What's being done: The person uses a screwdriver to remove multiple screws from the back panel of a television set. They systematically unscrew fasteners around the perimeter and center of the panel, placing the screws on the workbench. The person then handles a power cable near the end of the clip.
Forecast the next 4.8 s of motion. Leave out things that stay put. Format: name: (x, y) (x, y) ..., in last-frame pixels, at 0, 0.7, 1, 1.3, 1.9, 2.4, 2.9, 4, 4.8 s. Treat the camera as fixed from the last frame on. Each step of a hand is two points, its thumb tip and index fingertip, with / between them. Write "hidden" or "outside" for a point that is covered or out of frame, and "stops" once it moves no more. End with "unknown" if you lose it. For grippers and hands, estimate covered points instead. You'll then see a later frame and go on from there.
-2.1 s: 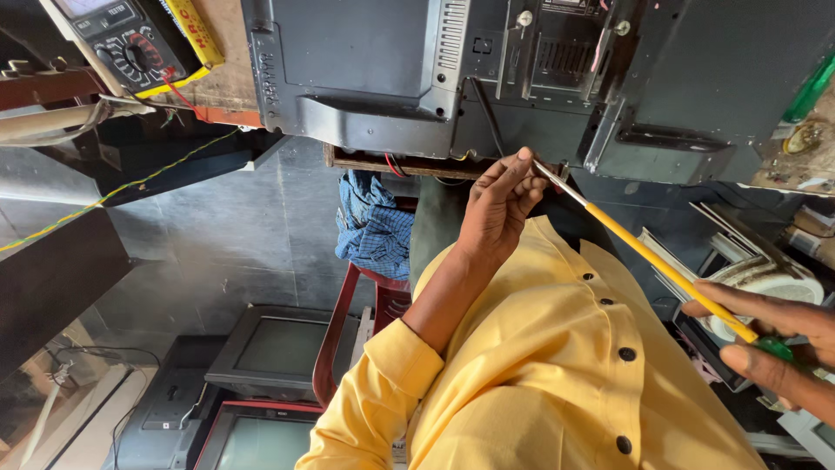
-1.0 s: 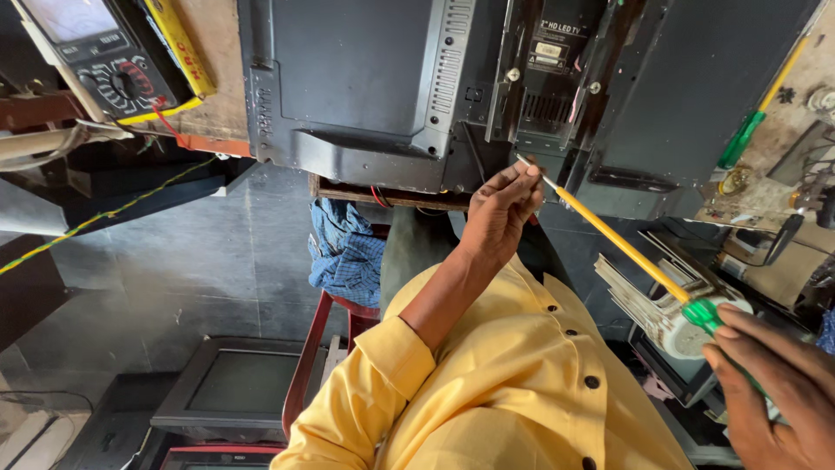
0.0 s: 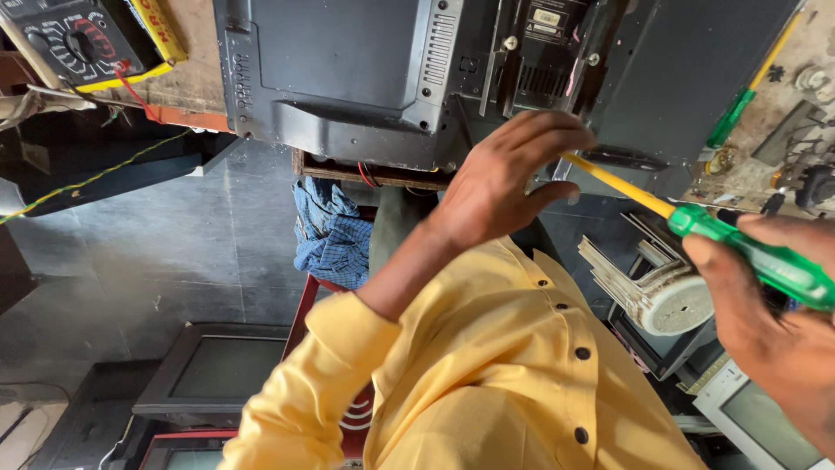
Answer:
long yellow screwdriver with green handle: (652, 204) (630, 183) (641, 171) (650, 170) (627, 170) (624, 161) (627, 173) (722, 200) outside
left hand: (558, 191)/(568, 152) (570, 165)/(580, 164) (579, 165)/(585, 161) (575, 161)/(575, 158) (558, 156)/(568, 165) (542, 151)/(561, 169) (552, 155)/(569, 147) (569, 143)/(601, 131) (668, 120)/(682, 114)
right hand: (707, 264)/(723, 243) (686, 237)/(684, 186) (699, 218)/(720, 183) (717, 212)/(727, 186) (664, 193)/(717, 151) (641, 185)/(724, 153) (625, 194)/(725, 167) (667, 217)/(751, 191) outside

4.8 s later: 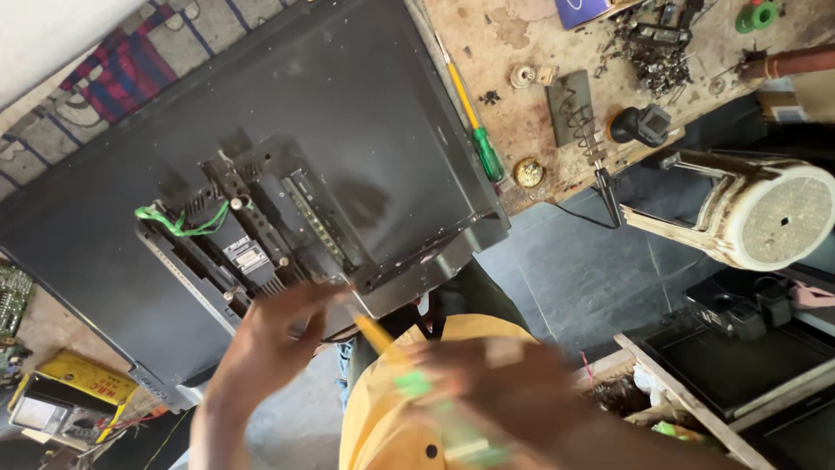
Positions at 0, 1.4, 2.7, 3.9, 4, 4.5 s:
long yellow screwdriver with green handle: (395, 359) (660, 246) (635, 259) (645, 210) stops
left hand: (332, 302)/(346, 279) (505, 114)/(514, 91) (504, 115)/(507, 108) (508, 84)/(509, 79) (512, 78)/(510, 75) (530, 84)/(529, 74)
right hand: (445, 415)/(463, 384) (728, 268)/(721, 258) (692, 288)/(689, 263) (700, 232)/(736, 204) (699, 231)/(735, 205) (710, 236)/(742, 211)

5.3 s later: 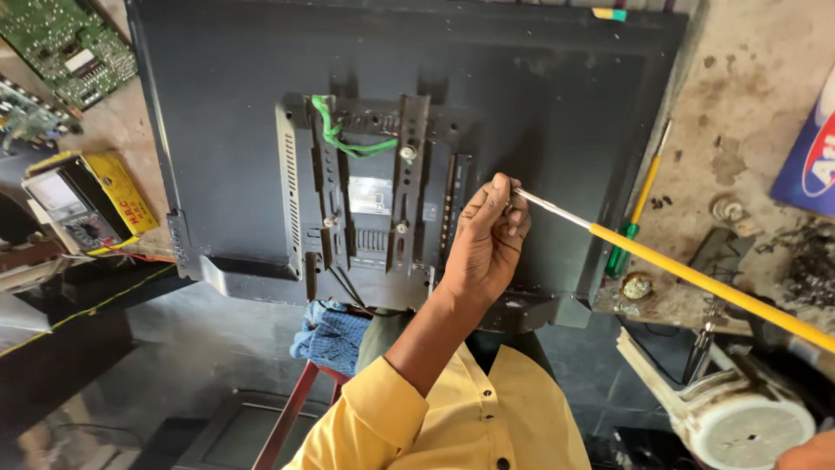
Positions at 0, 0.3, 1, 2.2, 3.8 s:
long yellow screwdriver with green handle: (744, 300) (753, 295) (668, 255) (518, 211) (606, 120)
small dark screw: (513, 188) (484, 185) (457, 157) (406, 165) (468, 150)
left hand: (499, 182)/(514, 189) (473, 176)/(486, 188) (488, 174)/(502, 161) (470, 165)/(517, 165) (371, 320)/(384, 306)
right hand: (833, 407)/outside outside (770, 358)/(789, 320) (534, 236)/(564, 209) (623, 160)/(623, 117)

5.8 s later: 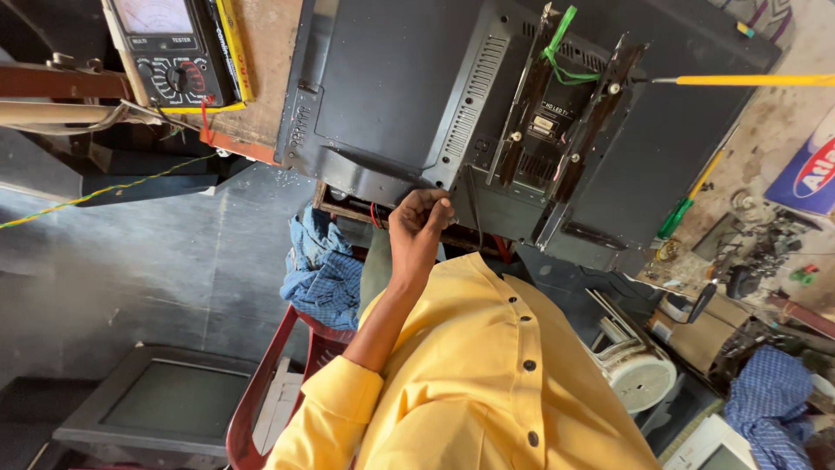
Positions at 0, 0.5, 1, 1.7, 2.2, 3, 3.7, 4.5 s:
long yellow screwdriver with green handle: hidden hidden (796, 100) (762, 77) (708, 139) (624, 235) (601, 228) (501, 231)
small dark screw: hidden hidden hidden hidden hidden (447, 190) (449, 181) (410, 184)
left hand: (444, 200)/(447, 195) (456, 203)/(448, 162) (457, 210)/(453, 177) (456, 199)/(460, 194) (448, 192)/(451, 193) (436, 181)/(446, 189) (441, 184)/(453, 175) (445, 184)/(458, 175)

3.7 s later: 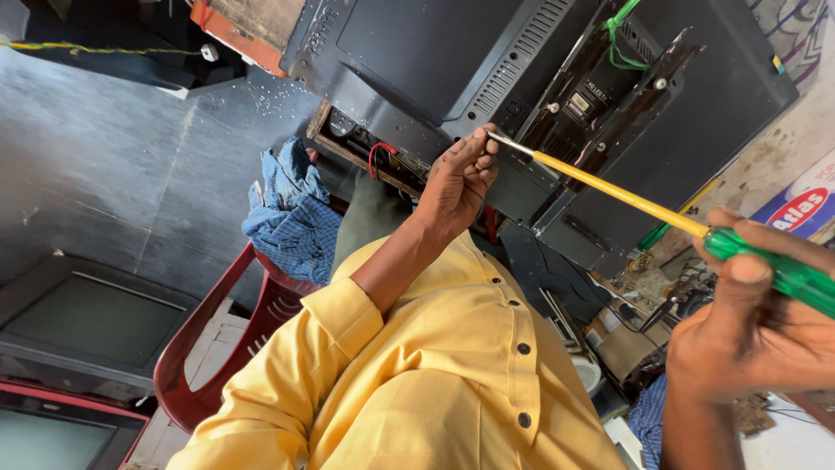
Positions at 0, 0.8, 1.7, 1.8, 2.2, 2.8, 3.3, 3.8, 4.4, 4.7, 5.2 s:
long yellow screwdriver with green handle: (665, 215) (567, 190) (560, 157) (557, 147) (540, 128) (537, 135) (560, 121) (576, 128) (596, 127) (582, 143) (606, 135)
small dark screw: (487, 132) (454, 120) hidden hidden hidden hidden hidden hidden hidden hidden hidden
left hand: (478, 134)/(492, 127) (482, 135)/(496, 129) (502, 163)/(493, 124) (511, 152)/(503, 123) (510, 137)/(512, 121) (522, 146)/(520, 127) (532, 135)/(536, 113) (408, 151)/(403, 166) (428, 159)/(419, 163) (419, 174)/(414, 159) (423, 173)/(436, 175)
right hand: (750, 255)/(752, 235) (598, 214)/(661, 222) (626, 186)/(677, 169) (627, 179)/(672, 159) (595, 171)/(616, 144) (592, 146)/(603, 111) (648, 168)/(640, 114) (687, 155)/(645, 117) (640, 158)/(639, 114) (620, 152)/(617, 128) (648, 169)/(623, 117)

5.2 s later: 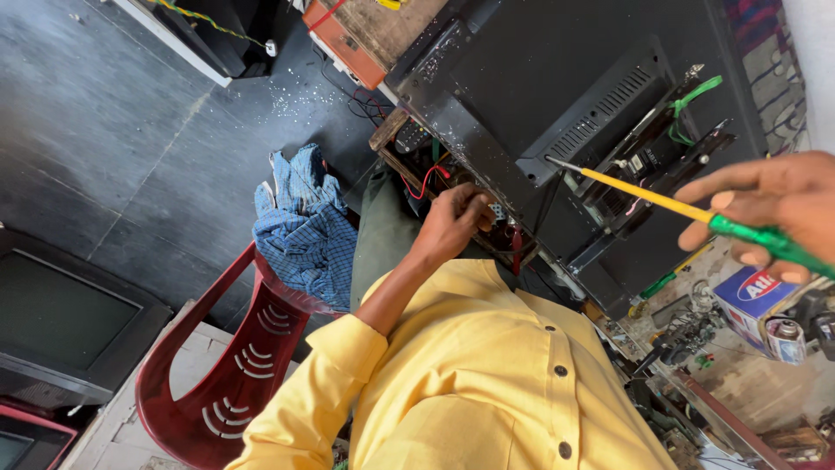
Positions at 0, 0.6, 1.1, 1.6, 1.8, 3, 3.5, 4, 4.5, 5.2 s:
long yellow screwdriver with green handle: (678, 206) (670, 211) (714, 211) (714, 235) (722, 238) (756, 284) (742, 265) (742, 239) (767, 215) (781, 200)
small dark screw: hidden hidden hidden hidden hidden (577, 156) (613, 158) (621, 135) (663, 140) hidden
left hand: (480, 200)/(490, 204) (517, 184)/(521, 185) (526, 169)/(527, 171) (538, 166)/(537, 168) (542, 164)/(541, 164) (574, 141)/(565, 160) (606, 149)/(605, 158) (611, 157)/(607, 160) (624, 176)/(619, 158) (677, 185)/(694, 168)
right hand: (717, 245)/(696, 194) (712, 235)/(718, 201) (761, 228)/(808, 202) (734, 252)/(806, 246) (729, 251)/(796, 257) (811, 333)/(816, 316) (796, 315)/(796, 299) (781, 270)/(796, 262) (783, 246)/outside (769, 214)/outside

